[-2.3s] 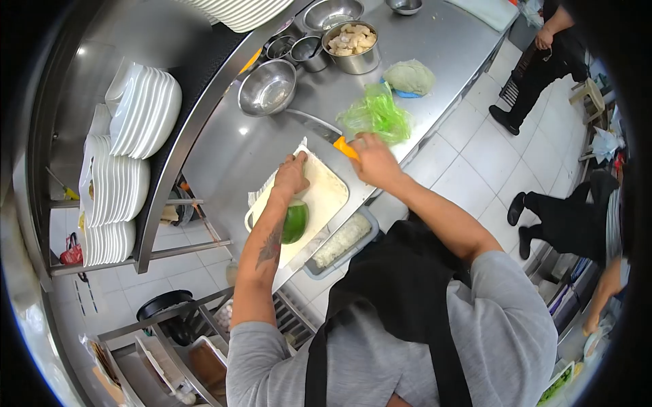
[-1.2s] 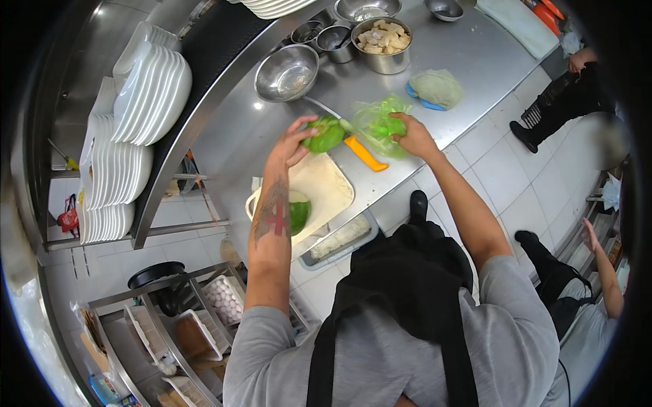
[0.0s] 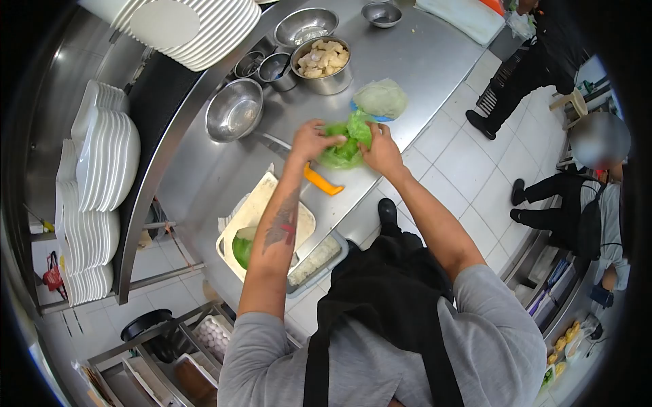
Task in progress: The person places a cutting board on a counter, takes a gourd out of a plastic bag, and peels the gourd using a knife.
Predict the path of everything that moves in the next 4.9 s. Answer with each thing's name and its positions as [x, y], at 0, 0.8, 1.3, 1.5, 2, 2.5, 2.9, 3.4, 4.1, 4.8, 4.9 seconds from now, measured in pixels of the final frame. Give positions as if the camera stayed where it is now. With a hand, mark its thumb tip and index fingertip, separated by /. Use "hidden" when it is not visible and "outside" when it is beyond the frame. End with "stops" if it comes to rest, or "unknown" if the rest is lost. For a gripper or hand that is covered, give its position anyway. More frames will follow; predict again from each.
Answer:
knife with orange handle: [304, 169] [304, 169] [304, 169] [292, 168] [307, 242] [343, 238] [314, 254] [274, 253] [276, 254] [281, 246] [282, 244]
large green gourd: [243, 248] [243, 248] [243, 248] [243, 248] [251, 252] [267, 237] [254, 251] [247, 258] [251, 254] [252, 250] [252, 249]
green plastic bag: [346, 144] [280, 135] [246, 150] stops
gourd end piece: [335, 137] [276, 145] [239, 155] stops
left hand: [339, 133]/[325, 125] [237, 137]/[240, 138] [202, 209]/[199, 206] [236, 262]/[223, 260] [269, 274]/[241, 265] [284, 248]/[250, 230] [269, 261]/[237, 243] [246, 259]/[233, 253] [249, 250]/[237, 246] [249, 247]/[237, 241] [249, 247]/[238, 240]
right hand: [362, 144]/[369, 122] [309, 107]/[313, 106] [286, 158]/[286, 138] [306, 189]/[299, 168] [329, 264]/[332, 249] [359, 263]/[364, 247] [328, 275]/[330, 259] [306, 273]/[295, 259] [305, 271]/[291, 256] [320, 257]/[315, 251] [321, 254]/[316, 248]

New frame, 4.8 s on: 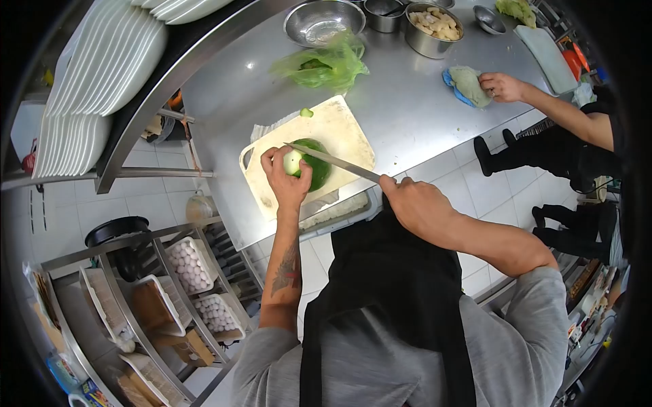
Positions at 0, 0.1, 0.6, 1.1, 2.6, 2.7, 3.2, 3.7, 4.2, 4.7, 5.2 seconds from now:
knife with orange handle: [357, 170] [357, 168] [308, 141] [336, 151] [361, 182] [366, 171] [358, 183] [361, 184] [328, 151] [362, 172] [321, 149]
large green gourd: [308, 165] [307, 165] [304, 166] [301, 168] [306, 176] [306, 174] [307, 174] [304, 179] [299, 179] [298, 183] [294, 181]
right hand: [402, 197]/[399, 188] [402, 195]/[400, 186] [339, 160]/[334, 151] [372, 172]/[367, 162] [401, 211]/[396, 192] [397, 201]/[393, 184] [392, 216]/[392, 200] [397, 218]/[395, 202] [356, 176]/[353, 166] [397, 200]/[387, 185] [348, 168]/[340, 158]

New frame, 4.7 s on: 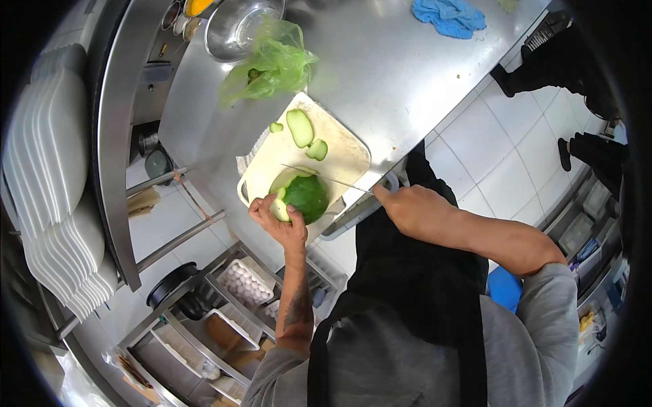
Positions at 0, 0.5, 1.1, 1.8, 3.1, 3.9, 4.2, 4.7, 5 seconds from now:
knife with orange handle: [351, 186] [305, 166] [315, 176] [335, 223] [302, 182] [312, 189] [293, 166] [329, 186] [327, 187]
large green gourd: [303, 197] [301, 195] [296, 203] [291, 210] [291, 208] [292, 201] stops
left hand: [291, 203]/[274, 194] [289, 203]/[272, 195] [284, 215]/[264, 218] [283, 216]/[269, 215] [282, 216]/[271, 208] [294, 207]/[277, 202] stops
right hand: [399, 211]/[384, 193] [339, 178]/[327, 168] [358, 195]/[345, 180] [395, 241]/[375, 224] [354, 188]/[335, 178] [372, 193]/[352, 180] [346, 171]/[328, 163] [389, 196]/[370, 178] [386, 199]/[366, 179]

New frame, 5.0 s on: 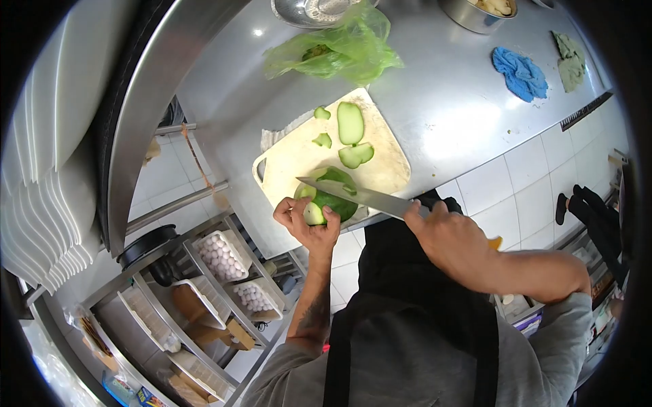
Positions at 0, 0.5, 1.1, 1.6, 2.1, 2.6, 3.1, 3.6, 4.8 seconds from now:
knife with orange handle: [379, 200] [372, 184] [354, 170] [370, 181] [367, 202] [372, 233] [367, 234] [401, 246] [364, 243]
left hand: [326, 208]/[307, 198] [326, 210]/[308, 201] [329, 206]/[308, 199] [327, 207]/[307, 198] [324, 210]/[309, 204] [322, 211]/[308, 205] [316, 213]/[305, 204] [328, 227]/[294, 208] [313, 220]/[287, 215]
right hand: [433, 229]/[421, 206] [417, 214]/[407, 196] [391, 190]/[379, 177] [405, 205]/[395, 191] [407, 230]/[404, 217] [412, 259]/[410, 246] [409, 265]/[405, 253] [427, 286]/[428, 276] [405, 267]/[390, 247]

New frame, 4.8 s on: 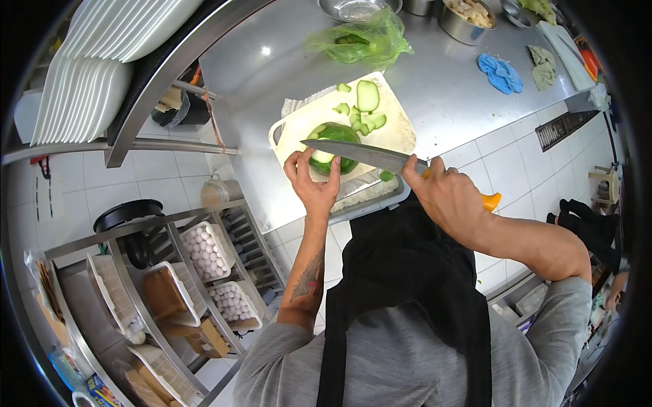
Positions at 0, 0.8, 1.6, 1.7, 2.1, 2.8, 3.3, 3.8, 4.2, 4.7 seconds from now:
knife with orange handle: [392, 161] [378, 119] [428, 109] [422, 115] [391, 142] [352, 113] [387, 109] [362, 133] [398, 151] [360, 138]
large green gourd: [334, 149] [339, 153] [339, 153] [336, 150] [333, 151] [335, 151] [332, 157] [334, 178] [331, 183] [330, 177]
left hand: [336, 159]/[313, 149] [379, 208]/[372, 194] [365, 121]/[358, 111] [342, 122]/[331, 116] [338, 151]/[319, 138] [344, 147]/[316, 132] [346, 145]/[323, 130] [349, 158]/[326, 143] [354, 167]/[334, 151] [349, 165]/[329, 150]
right hand: [430, 186]/[417, 161] [398, 136]/[393, 123] [442, 131]/[441, 119] [439, 140]/[438, 128] [435, 165]/[424, 147] [388, 127]/[375, 116] [435, 118]/[418, 106] [402, 139]/[388, 131] [442, 167]/[431, 157] [391, 160]/[381, 148]

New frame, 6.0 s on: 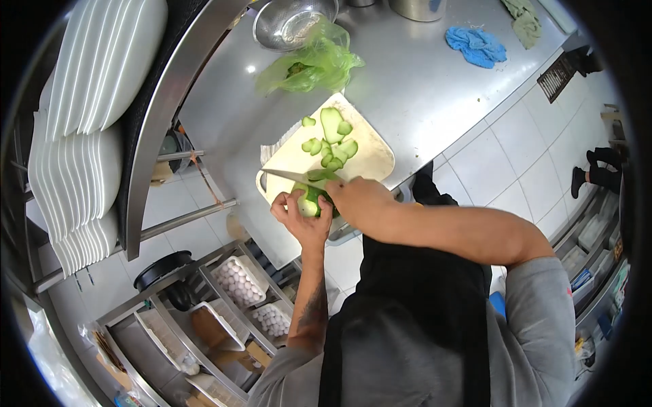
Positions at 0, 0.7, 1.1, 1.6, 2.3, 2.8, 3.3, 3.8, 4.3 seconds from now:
knife with orange handle: [309, 181] [315, 173] [356, 198] [345, 184] [322, 178] [350, 178] [361, 189] [369, 219] [318, 181]
large green gourd: [316, 195] [319, 200] [316, 206] [318, 205] [317, 203] [320, 200] [317, 203] [315, 206] [319, 212]
left hand: [320, 199]/[301, 190] [318, 206]/[301, 199] [320, 217]/[302, 209] [320, 216]/[302, 208] stops
right hand: [346, 205]/[340, 190] [358, 188]/[347, 175] [397, 218]/[387, 203] [385, 197]/[370, 184] [356, 197]/[348, 184] [384, 190]/[375, 181] [399, 208]/[393, 196] [410, 243]/[408, 229] [353, 197]/[346, 187]

